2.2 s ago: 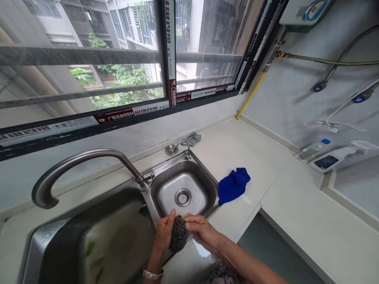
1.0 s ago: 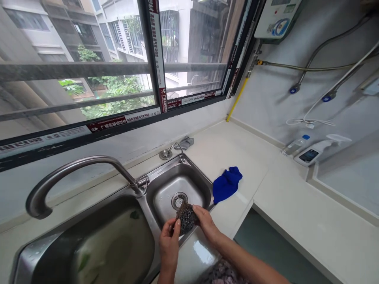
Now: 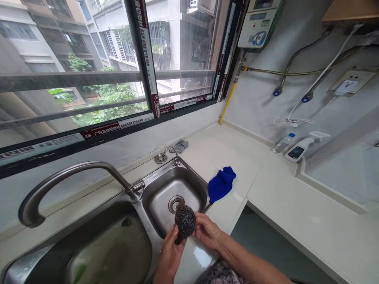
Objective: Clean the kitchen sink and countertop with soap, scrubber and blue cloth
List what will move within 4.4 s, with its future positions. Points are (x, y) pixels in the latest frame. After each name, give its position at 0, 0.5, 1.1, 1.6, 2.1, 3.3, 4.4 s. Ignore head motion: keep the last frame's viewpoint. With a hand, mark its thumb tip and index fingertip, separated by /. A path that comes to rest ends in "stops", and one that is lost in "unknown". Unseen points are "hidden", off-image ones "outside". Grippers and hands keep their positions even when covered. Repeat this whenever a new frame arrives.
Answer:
steel wool scrubber: (185, 220) (192, 221) (188, 222) (186, 226) (188, 228) (185, 228) (193, 217)
left hand: (179, 228)/(178, 224) (190, 228)/(184, 218) (186, 222)/(184, 215) (177, 225)/(179, 218) unknown
right hand: (189, 224)/(188, 221) (189, 222)/(190, 218) (192, 217)/(189, 220) (188, 223)/(186, 221) (191, 218)/(188, 222) (188, 223)/(185, 224) (196, 211)/(194, 213)

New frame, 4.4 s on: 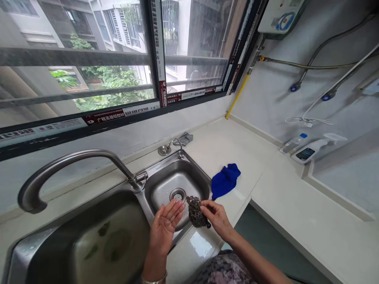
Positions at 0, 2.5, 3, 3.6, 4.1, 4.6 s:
steel wool scrubber: (197, 212) (178, 223) (177, 225) (180, 223) (183, 223) (184, 225)
left hand: (165, 206)/(176, 201) (169, 215)/(174, 213) (166, 214)/(175, 212) (173, 221)/(174, 213) (183, 226)/(182, 215) (181, 220)/(177, 219)
right hand: (200, 207)/(198, 208) (181, 217)/(182, 220) (182, 215)/(184, 218) (184, 209)/(186, 211) (187, 224)/(192, 218) (192, 226)/(193, 221)

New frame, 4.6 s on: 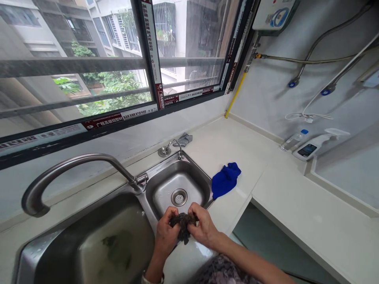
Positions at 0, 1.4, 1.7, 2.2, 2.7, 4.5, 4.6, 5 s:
steel wool scrubber: (184, 226) (188, 227) (188, 220) (189, 224) (192, 220) (189, 211) stops
left hand: (181, 220)/(177, 220) (185, 219)/(181, 218) (185, 218)/(184, 221) (183, 218)/(181, 226) (194, 227)/(188, 211) unknown
right hand: (192, 226)/(192, 221) (195, 218)/(194, 217) (195, 221)/(194, 220) (193, 219)/(193, 216) (195, 216)/(196, 209) (194, 218)/(194, 201) (193, 216)/(193, 203) (192, 217)/(190, 208)

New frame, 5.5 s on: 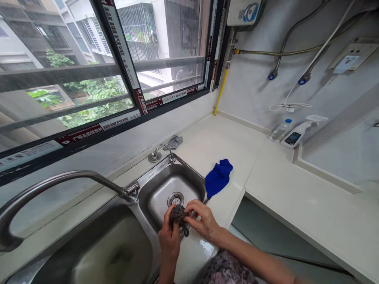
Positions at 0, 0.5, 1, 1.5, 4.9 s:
steel wool scrubber: (178, 216) (186, 215) (175, 225) (158, 241) (143, 252)
left hand: (176, 216)/(174, 205) (185, 221)/(181, 207) (171, 235)/(173, 225) (153, 244)/(151, 242) (127, 261)/(130, 255)
right hand: (186, 219)/(185, 217) (194, 211)/(189, 210) (184, 226)/(180, 226) (160, 259)/(157, 238) (144, 254)/(139, 242)

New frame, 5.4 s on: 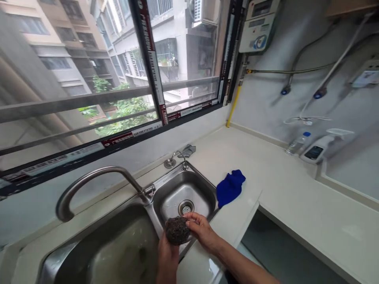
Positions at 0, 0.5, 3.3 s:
steel wool scrubber: (177, 230) (233, 204) hidden
right hand: (186, 224)/(183, 220) (250, 199)/(237, 195) unknown

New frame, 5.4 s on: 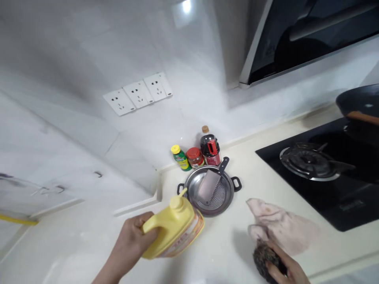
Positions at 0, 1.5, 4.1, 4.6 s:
steel wool scrubber: (268, 262) (189, 251) stops
yellow dish soap jug: (174, 229) outside outside outside
left hand: (161, 229)/(154, 237) (111, 247)/(114, 255) unknown
right hand: (265, 260)/(260, 246) (116, 256)/(125, 251) (137, 256)/(139, 249) (138, 251)/(139, 248)

